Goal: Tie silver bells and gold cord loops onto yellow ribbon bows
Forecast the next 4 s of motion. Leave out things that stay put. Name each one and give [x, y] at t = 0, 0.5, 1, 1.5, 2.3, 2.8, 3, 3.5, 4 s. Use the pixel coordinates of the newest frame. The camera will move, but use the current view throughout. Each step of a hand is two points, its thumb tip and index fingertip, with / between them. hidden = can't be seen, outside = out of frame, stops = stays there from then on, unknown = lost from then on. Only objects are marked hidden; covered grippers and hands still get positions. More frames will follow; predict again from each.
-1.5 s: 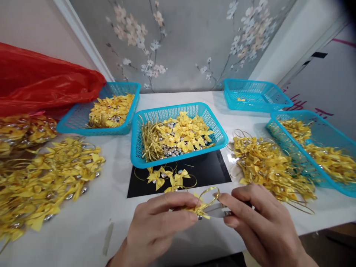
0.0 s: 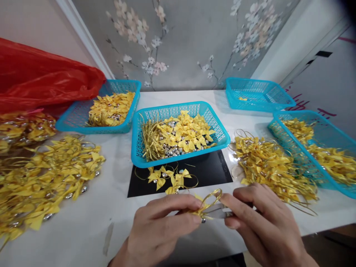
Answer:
yellow ribbon bow with bell and gold loop: [201, 211] [202, 212] [195, 199] [197, 198] [202, 209] [203, 212] [199, 205] [199, 180] [191, 175]
metal thread snips: [228, 211] [225, 205] [238, 198] [255, 209] [236, 240] [247, 205] [243, 198] [219, 185] [216, 190]
left hand: [192, 225]/[212, 223] [187, 216]/[207, 220] [184, 199]/[192, 194] [187, 198]/[192, 196] [187, 205]/[203, 211] [185, 205]/[201, 214] [186, 201]/[196, 208] [189, 183]/[196, 185] [184, 182]/[197, 183]
right hand: [229, 215]/[219, 199] [227, 206]/[217, 194] [239, 203]/[226, 190] [231, 210]/[227, 204] [215, 207]/[205, 210] [213, 195]/[212, 207] [222, 191]/[219, 197] [231, 194]/[219, 178] [223, 185]/[214, 172]

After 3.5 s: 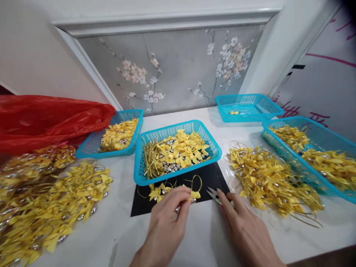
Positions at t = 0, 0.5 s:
yellow ribbon bow with bell and gold loop: [194, 195] [189, 190]
right hand: [231, 208]/[219, 193] [219, 199]/[211, 186]

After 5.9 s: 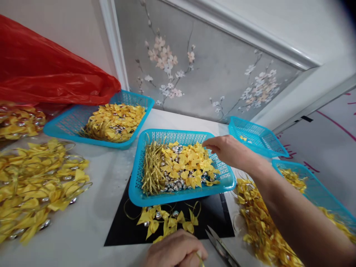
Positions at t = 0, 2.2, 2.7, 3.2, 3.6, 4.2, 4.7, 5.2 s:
right hand: [211, 147]/[200, 148] [200, 159]/[194, 162] [205, 157]/[204, 163] [195, 208]/[191, 223] outside/[192, 247] unknown

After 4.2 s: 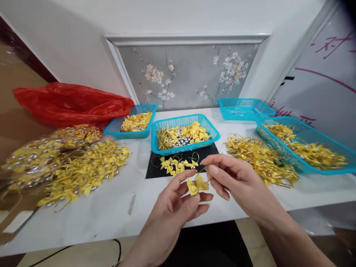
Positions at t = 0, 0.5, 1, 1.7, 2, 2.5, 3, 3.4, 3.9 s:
yellow ribbon bow with bell and gold loop: [197, 185] [200, 225] outside outside [213, 260] [206, 259] [200, 247] [195, 246] [197, 243]
left hand: [200, 189]/[198, 172] [199, 226]/[195, 192] outside/[206, 264] outside [191, 258]/outside [191, 256]/outside [188, 241]/[190, 257] [183, 233]/[186, 244] [187, 228]/[192, 248]
right hand: [208, 166]/[202, 167] [218, 224]/[206, 228] [223, 256]/outside outside [233, 260]/outside [228, 253]/outside [231, 236]/[223, 251] [204, 243]/[201, 250] [203, 224]/[201, 242]

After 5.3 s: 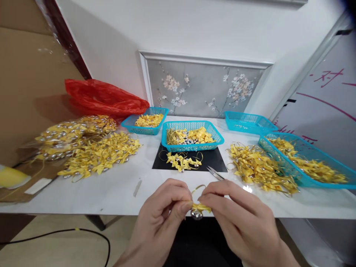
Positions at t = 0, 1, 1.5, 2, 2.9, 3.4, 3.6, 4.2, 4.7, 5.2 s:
yellow ribbon bow with bell and gold loop: [199, 208] [198, 213] [197, 211] [197, 212] [194, 198] [195, 196] [192, 199] [195, 204] [192, 204] [193, 206]
left hand: [189, 198]/[192, 215] [179, 212]/[193, 217] [179, 211]/[194, 214] [177, 211]/[194, 217] [182, 191]/[184, 205] [190, 193]/[191, 187] [197, 201]/[192, 189] [192, 197]/[194, 193] [173, 187]/[184, 189] [184, 198]/[187, 196]
right hand: [215, 203]/[200, 209] [211, 207]/[204, 215] [214, 206]/[202, 217] [208, 203]/[200, 212] [212, 192]/[205, 195] [201, 190]/[199, 207] [199, 193]/[200, 212] [201, 190]/[202, 215] [201, 190]/[203, 216] [198, 202]/[198, 213]

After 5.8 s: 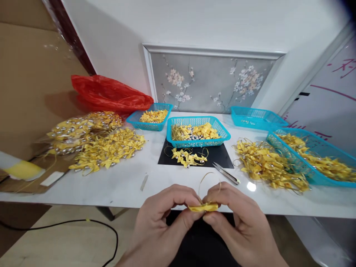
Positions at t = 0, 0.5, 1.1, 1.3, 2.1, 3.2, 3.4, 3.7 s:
yellow ribbon bow with bell and gold loop: [203, 208] [210, 211] [206, 205] [204, 203] [204, 199] [198, 198] [198, 197] [202, 198]
left hand: [201, 208]/[203, 211] [198, 209]/[207, 213] [209, 216]/[206, 207] [205, 209]/[205, 203] [203, 201]/[205, 198] [197, 187]/[192, 200] [194, 187]/[193, 200] [195, 192]/[199, 204]
right hand: [206, 210]/[204, 212] [212, 206]/[209, 210] [214, 202]/[213, 211] [214, 203]/[210, 212] [211, 195]/[211, 204] [208, 197]/[201, 205] [209, 196]/[204, 201] [212, 195]/[203, 201]

